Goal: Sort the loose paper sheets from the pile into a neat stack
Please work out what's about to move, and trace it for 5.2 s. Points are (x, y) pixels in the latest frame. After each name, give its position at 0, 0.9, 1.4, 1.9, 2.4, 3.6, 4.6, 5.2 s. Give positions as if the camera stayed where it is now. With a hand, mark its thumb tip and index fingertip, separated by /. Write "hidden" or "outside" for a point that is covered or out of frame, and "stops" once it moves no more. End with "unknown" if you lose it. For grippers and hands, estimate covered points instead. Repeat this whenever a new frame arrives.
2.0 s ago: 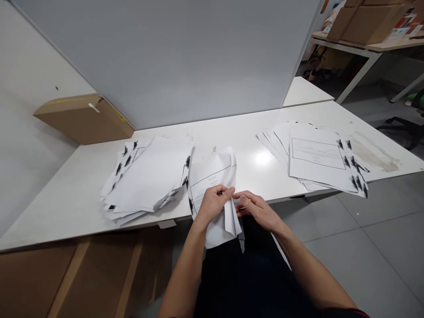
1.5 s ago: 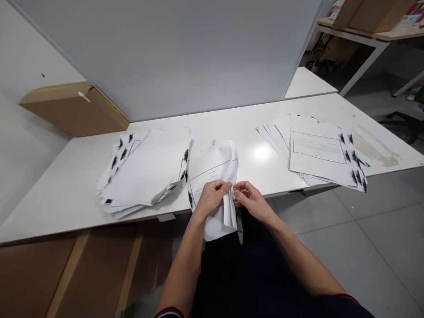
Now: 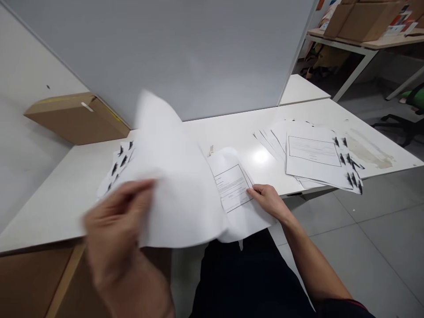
printed paper set with black border: (233, 193) (252, 191) (237, 163) (236, 168) (245, 160) (248, 213) (263, 201) (311, 172)
white paper sheets: (178, 181) (137, 182) stops
left hand: (154, 190)/(149, 180) (208, 185)/(193, 161) (186, 168)/(187, 164) (197, 177)/(198, 173) (202, 174)/(203, 175) (233, 212)/(238, 214) (210, 176)/(216, 164) (211, 175)/(212, 162)
right hand: (248, 190)/(262, 198) (279, 186)/(274, 187) (294, 169)/(289, 159) (268, 166)/(266, 165) (272, 174)/(273, 178) (278, 230)/(271, 224) (281, 223)/(290, 246) (317, 199)/(323, 200)

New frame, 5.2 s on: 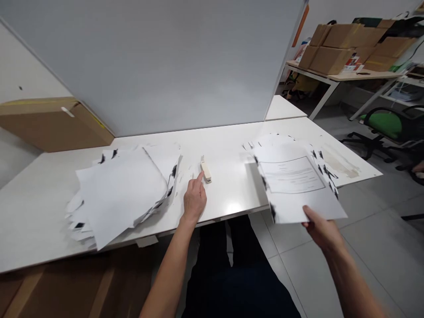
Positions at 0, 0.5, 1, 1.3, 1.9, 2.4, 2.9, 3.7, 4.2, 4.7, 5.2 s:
printed paper set with black border: (295, 181) (301, 168) stops
white paper sheets: (121, 193) (121, 193) (120, 192) (136, 186) (237, 194) (237, 193) (227, 185) (240, 189) (235, 170) (217, 148) (232, 172)
left hand: (201, 186)/(203, 172) (176, 219)/(178, 210) (154, 205)/(152, 201) (151, 204)/(155, 203) (122, 221)/(124, 219) (130, 224)/(136, 217) (216, 216)/(226, 208) (212, 189)/(209, 180) (206, 177)/(203, 174) (189, 168)/(189, 159) (189, 187)/(186, 179)
right hand: (301, 207)/(306, 208) (318, 190)/(310, 197) (242, 213)/(241, 219) (224, 212)/(220, 222) (253, 199)/(255, 202) (253, 198)/(256, 203) (255, 197)/(250, 199) (268, 206)/(263, 204) (251, 177)/(246, 173) (253, 182)/(250, 181) (290, 174)/(283, 175)

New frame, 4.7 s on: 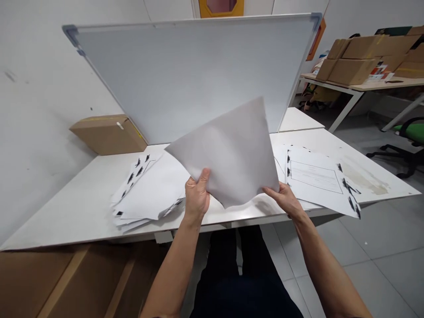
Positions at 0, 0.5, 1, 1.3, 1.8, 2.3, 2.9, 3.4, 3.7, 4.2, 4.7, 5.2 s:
white paper sheets: (232, 155) (243, 177) (244, 190) (244, 186) (250, 207) (250, 226) (258, 224) (258, 221) (268, 210) (315, 176) (302, 180) (302, 180)
white paper sheets: (158, 187) (158, 187) (158, 187) (158, 187) (158, 187) (158, 187) (158, 187) (158, 187) (158, 187) (158, 187) (162, 185) (169, 188)
left hand: (208, 170)/(208, 163) (206, 187)/(204, 181) (214, 197)/(214, 195) (214, 199)/(215, 195) (211, 194)/(212, 199) (222, 197)/(219, 204) (213, 188)/(215, 178) (212, 190)/(221, 180) (214, 189)/(218, 177) (221, 197)/(224, 187) (157, 215)/(155, 209) (180, 202)/(183, 196)
right hand: (264, 188)/(262, 187) (300, 182)/(294, 183) (289, 186)/(284, 185) (288, 186)/(284, 185) (294, 209)/(295, 217) (262, 198)/(266, 200) (267, 193)/(277, 202) (268, 193)/(278, 201) (282, 183)/(290, 193) (326, 162)/(339, 169) (271, 177)/(273, 172) (211, 189)/(211, 196)

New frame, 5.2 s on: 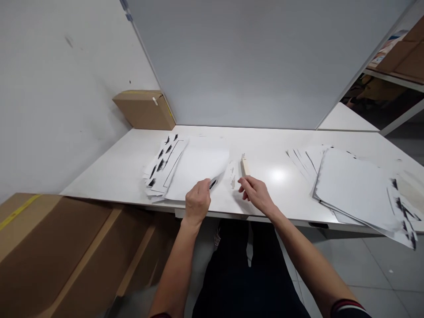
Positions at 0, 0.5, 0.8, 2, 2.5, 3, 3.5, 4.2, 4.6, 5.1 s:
white paper sheets: (199, 170) (205, 172) (209, 169) (210, 170) (201, 174) (197, 175) (197, 173) (201, 171) (203, 168) (203, 166)
left hand: (209, 185)/(211, 180) (209, 200)/(215, 186) (204, 196)/(213, 184) (178, 188)/(176, 191) (173, 196)/(174, 200) (152, 196)/(180, 177) (146, 200)/(162, 210) (179, 200)/(179, 203) (189, 197)/(193, 200) (194, 197)/(198, 201)
right hand: (241, 179)/(238, 185) (220, 193)/(219, 192) (216, 192)/(215, 189) (224, 181)/(224, 178) (221, 176)/(219, 178) (218, 178)/(215, 182) (218, 175)/(216, 175) (226, 167)/(231, 159) (191, 201)/(186, 187) (196, 197)/(193, 189)

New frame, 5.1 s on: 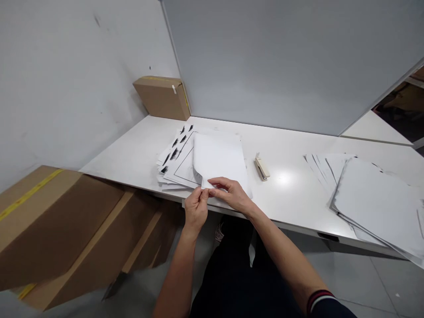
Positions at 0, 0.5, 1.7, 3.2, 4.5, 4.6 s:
white paper sheets: (220, 161) (220, 161) (229, 167) (238, 201) (256, 202) (259, 201)
left hand: (208, 191)/(211, 195) (209, 191)/(212, 195) (181, 182)/(176, 185) (214, 210)/(214, 215) (231, 208)/(233, 210) (233, 207)/(234, 211)
right hand: (211, 191)/(207, 183) (216, 184)/(212, 191) (242, 194)/(238, 195) (274, 198)/(272, 204) (291, 192)/(297, 200) (292, 193)/(301, 202)

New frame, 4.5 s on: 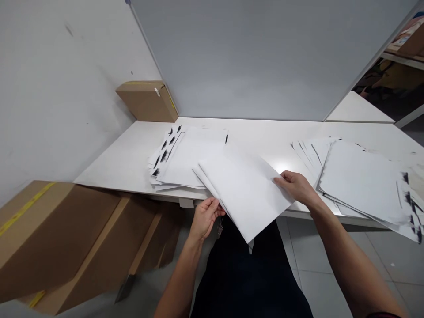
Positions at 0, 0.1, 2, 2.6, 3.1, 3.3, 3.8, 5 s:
white paper sheets: (244, 192) (246, 191) (260, 181) (278, 172) (270, 165) (271, 164) (270, 166) (273, 220)
left hand: (220, 200)/(222, 202) (221, 199)/(223, 202) (171, 160)/(171, 152) (238, 156)/(238, 147) (237, 167)/(233, 154) (235, 165)/(233, 157) (236, 168)/(235, 161) (253, 202)/(255, 206)
right hand: (275, 179)/(282, 186) (277, 180)/(286, 187) (292, 182)/(299, 190) (338, 177)/(342, 173) (310, 176)/(305, 173) (311, 172)/(308, 174) (308, 180)/(306, 181) (312, 233)/(300, 226)

